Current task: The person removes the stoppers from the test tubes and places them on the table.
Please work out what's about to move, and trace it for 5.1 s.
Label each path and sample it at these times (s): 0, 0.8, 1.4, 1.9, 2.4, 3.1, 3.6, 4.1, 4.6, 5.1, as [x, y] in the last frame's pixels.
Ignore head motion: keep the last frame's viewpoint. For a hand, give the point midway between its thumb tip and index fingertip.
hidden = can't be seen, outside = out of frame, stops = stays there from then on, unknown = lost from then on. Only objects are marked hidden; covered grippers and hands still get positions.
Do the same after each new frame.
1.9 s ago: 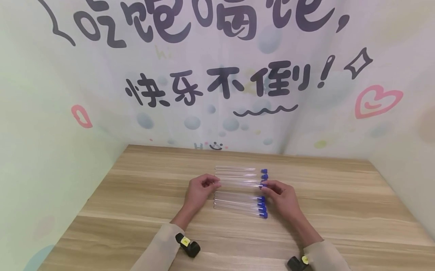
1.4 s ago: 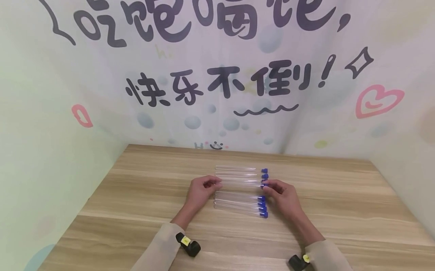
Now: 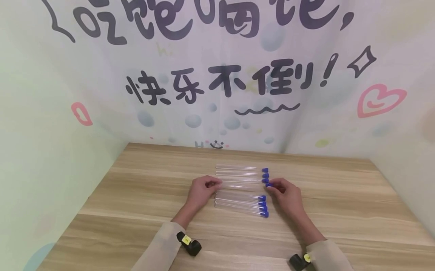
blue stopper: [262, 198] [262, 198] [262, 198] [262, 198] [262, 198] [262, 198] [263, 196] [264, 196] [266, 188] [270, 191]
right hand: [268, 185] [267, 185] [267, 185] [268, 182] [277, 177] [266, 192] [266, 195] [266, 195] [266, 190] [267, 192]

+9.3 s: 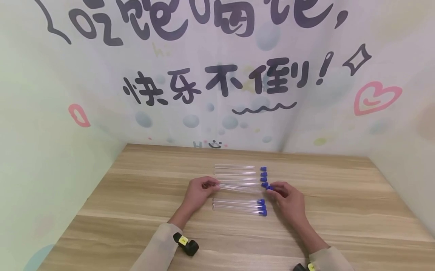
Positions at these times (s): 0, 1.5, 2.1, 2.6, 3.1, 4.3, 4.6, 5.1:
left hand: [219, 186] [218, 188] [218, 188] [217, 184] [217, 185] [220, 195] stops
right hand: [268, 188] [266, 191] [267, 191] [270, 185] [266, 190] [261, 199] stops

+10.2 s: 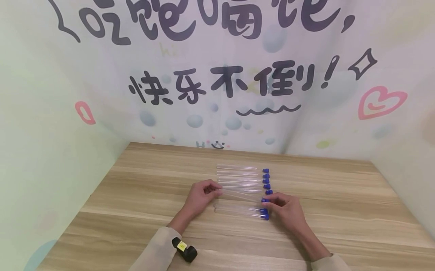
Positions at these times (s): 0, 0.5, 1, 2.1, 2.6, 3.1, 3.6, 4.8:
blue stopper: [265, 200] [264, 201] [265, 202] [268, 197] [269, 196] [270, 196] [279, 190] [270, 196]
right hand: [263, 202] [262, 203] [262, 203] [264, 197] [266, 196] [266, 196] [274, 189] [269, 198]

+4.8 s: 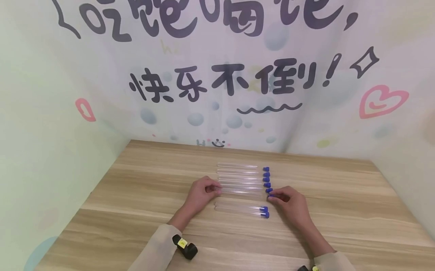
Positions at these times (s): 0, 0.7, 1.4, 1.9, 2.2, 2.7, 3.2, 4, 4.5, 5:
left hand: [221, 189] [221, 191] [221, 191] [221, 191] [219, 195] [217, 200] stops
right hand: [269, 196] [268, 195] [272, 191] [269, 195] [268, 200] [265, 206] [264, 208] [262, 211] [262, 209] [265, 205]

